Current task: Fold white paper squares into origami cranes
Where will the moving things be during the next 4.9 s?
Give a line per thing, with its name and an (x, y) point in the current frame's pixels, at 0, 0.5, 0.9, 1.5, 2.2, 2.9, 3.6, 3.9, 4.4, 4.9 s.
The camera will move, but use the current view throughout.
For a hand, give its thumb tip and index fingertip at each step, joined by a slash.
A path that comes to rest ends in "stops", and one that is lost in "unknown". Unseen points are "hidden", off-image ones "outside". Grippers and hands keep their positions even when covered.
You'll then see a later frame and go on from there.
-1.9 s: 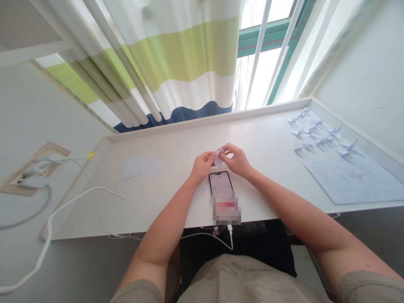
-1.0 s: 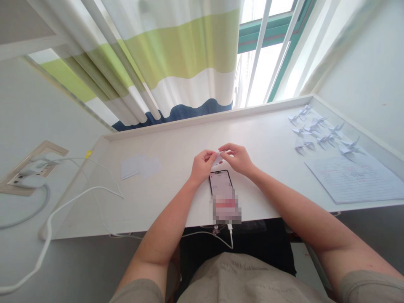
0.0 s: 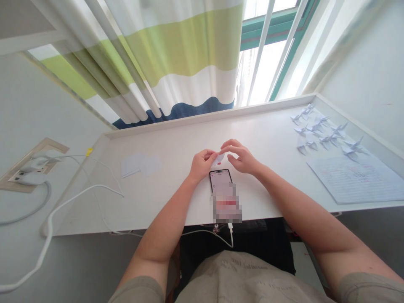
small folded white origami paper: (219, 157) (218, 161) (218, 162) (213, 165) (215, 163) (215, 163) (216, 158) (219, 156) stops
left hand: (220, 152)/(218, 156) (220, 157)/(219, 160) (220, 160)/(220, 162) (218, 161)/(216, 164) (220, 167)/(219, 164) (222, 166)/(221, 165) (223, 161)/(217, 157) (227, 157)/(220, 155) (221, 150)/(221, 156) (221, 149)/(223, 158)
right hand: (226, 156)/(218, 157) (224, 161)/(218, 165) (222, 163)/(218, 166) (220, 164)/(219, 167) (219, 163)/(218, 164) (221, 162)/(220, 164) (217, 157)/(222, 162) (221, 148)/(225, 159) (224, 142)/(228, 153) (218, 149)/(223, 156)

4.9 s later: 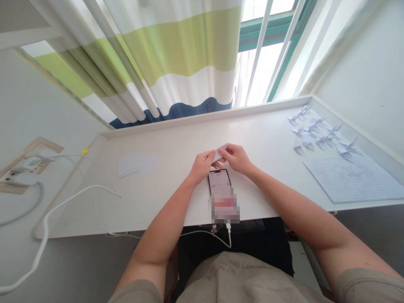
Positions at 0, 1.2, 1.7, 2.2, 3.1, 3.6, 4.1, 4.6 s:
left hand: (219, 149)/(222, 158) (225, 160)/(222, 144) (214, 148)/(220, 152) (224, 154)/(224, 155) (218, 151)/(221, 156) (215, 149)/(217, 157) (221, 154)/(224, 154) (223, 157)/(226, 155)
right hand: (216, 149)/(222, 157) (220, 143)/(224, 157) (219, 145)/(218, 145) (222, 145)/(224, 151) (216, 154)/(212, 149) (215, 155)/(219, 156) (216, 153)/(214, 148) (215, 154)/(217, 149)

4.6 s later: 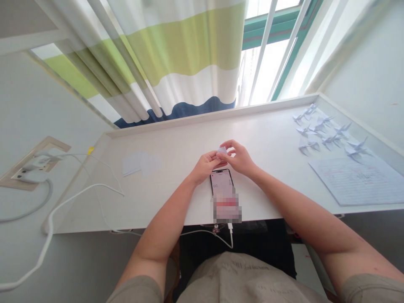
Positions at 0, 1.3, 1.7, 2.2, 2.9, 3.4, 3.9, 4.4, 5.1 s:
left hand: (226, 156)/(229, 155) (220, 149)/(225, 149) (219, 148)/(220, 148) (221, 151)/(221, 152) (218, 150)/(219, 155) (219, 150)/(221, 154) (218, 148)/(219, 153) (224, 155)/(222, 155) (216, 153)/(219, 153)
right hand: (217, 153)/(220, 149) (221, 150)/(225, 149) (220, 147)/(219, 153) (220, 148)/(220, 155) (218, 152)/(220, 158) (219, 150)/(221, 156) (219, 151)/(220, 151) (221, 149)/(223, 154) (222, 157)/(216, 162)

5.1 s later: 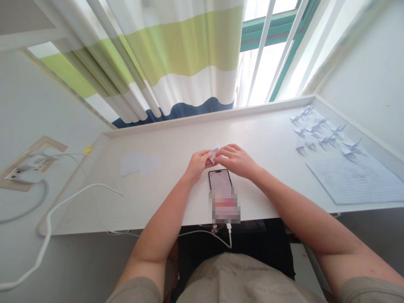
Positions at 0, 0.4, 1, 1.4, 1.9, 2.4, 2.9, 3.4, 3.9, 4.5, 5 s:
small folded white origami paper: (214, 155) (215, 154) (216, 152) (217, 154) (216, 155) (216, 156) (219, 154) (217, 155) (218, 152) (220, 153) (222, 156)
left hand: (215, 153)/(218, 153) (215, 153)/(218, 154) (220, 157)/(221, 152) (223, 157)/(221, 152) (223, 155)/(221, 156) (225, 156)/(222, 156) (217, 146)/(220, 150) (217, 148)/(222, 147) (214, 147)/(221, 144) (218, 147)/(225, 145) (222, 153)/(224, 150)
right hand: (221, 157)/(215, 162) (220, 158)/(217, 162) (218, 157)/(218, 160) (221, 149)/(221, 153) (219, 154)/(220, 158) (220, 154)/(221, 157) (221, 151)/(219, 155) (222, 152)/(218, 157) (217, 155)/(216, 156) (221, 150)/(220, 146) (223, 148)/(224, 146)

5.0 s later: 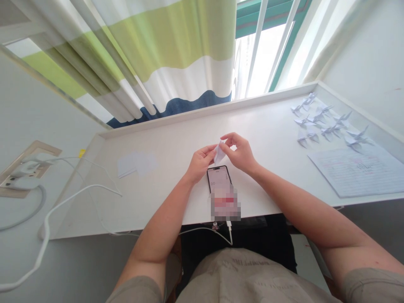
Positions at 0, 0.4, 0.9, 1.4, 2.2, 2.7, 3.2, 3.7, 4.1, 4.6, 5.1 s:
left hand: (219, 150)/(221, 146) (218, 148)/(221, 147) (220, 149)/(221, 148) (222, 152)/(222, 150) (222, 154)/(223, 152) (214, 146)/(217, 151) (216, 148)/(216, 151) (215, 148)/(216, 146) (219, 150)/(219, 149) (217, 147)/(217, 151) (220, 151)/(220, 154)
right hand: (220, 144)/(221, 142) (221, 146)/(220, 145) (218, 143)/(221, 147) (216, 146)/(219, 149) (215, 148)/(220, 143) (223, 148)/(216, 149) (219, 156)/(216, 159) (217, 152)/(218, 149) (216, 151)/(221, 152) (214, 150)/(220, 154) (217, 150)/(223, 152)

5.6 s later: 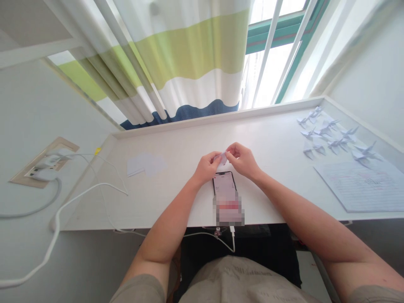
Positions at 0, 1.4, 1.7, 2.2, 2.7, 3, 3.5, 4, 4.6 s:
left hand: (225, 156)/(226, 159) (224, 167)/(221, 165) (222, 164)/(216, 166) (224, 164)/(218, 155) (223, 159)/(218, 160) (223, 157)/(218, 158) (226, 160)/(222, 162) (226, 159)/(221, 162) (227, 156)/(224, 161)
right hand: (225, 154)/(228, 155) (222, 162)/(222, 164) (222, 163)/(224, 165) (221, 162)/(224, 155) (222, 158)/(222, 157) (224, 152)/(223, 153) (222, 152)/(225, 160) (221, 156)/(223, 160) (224, 148)/(222, 156)

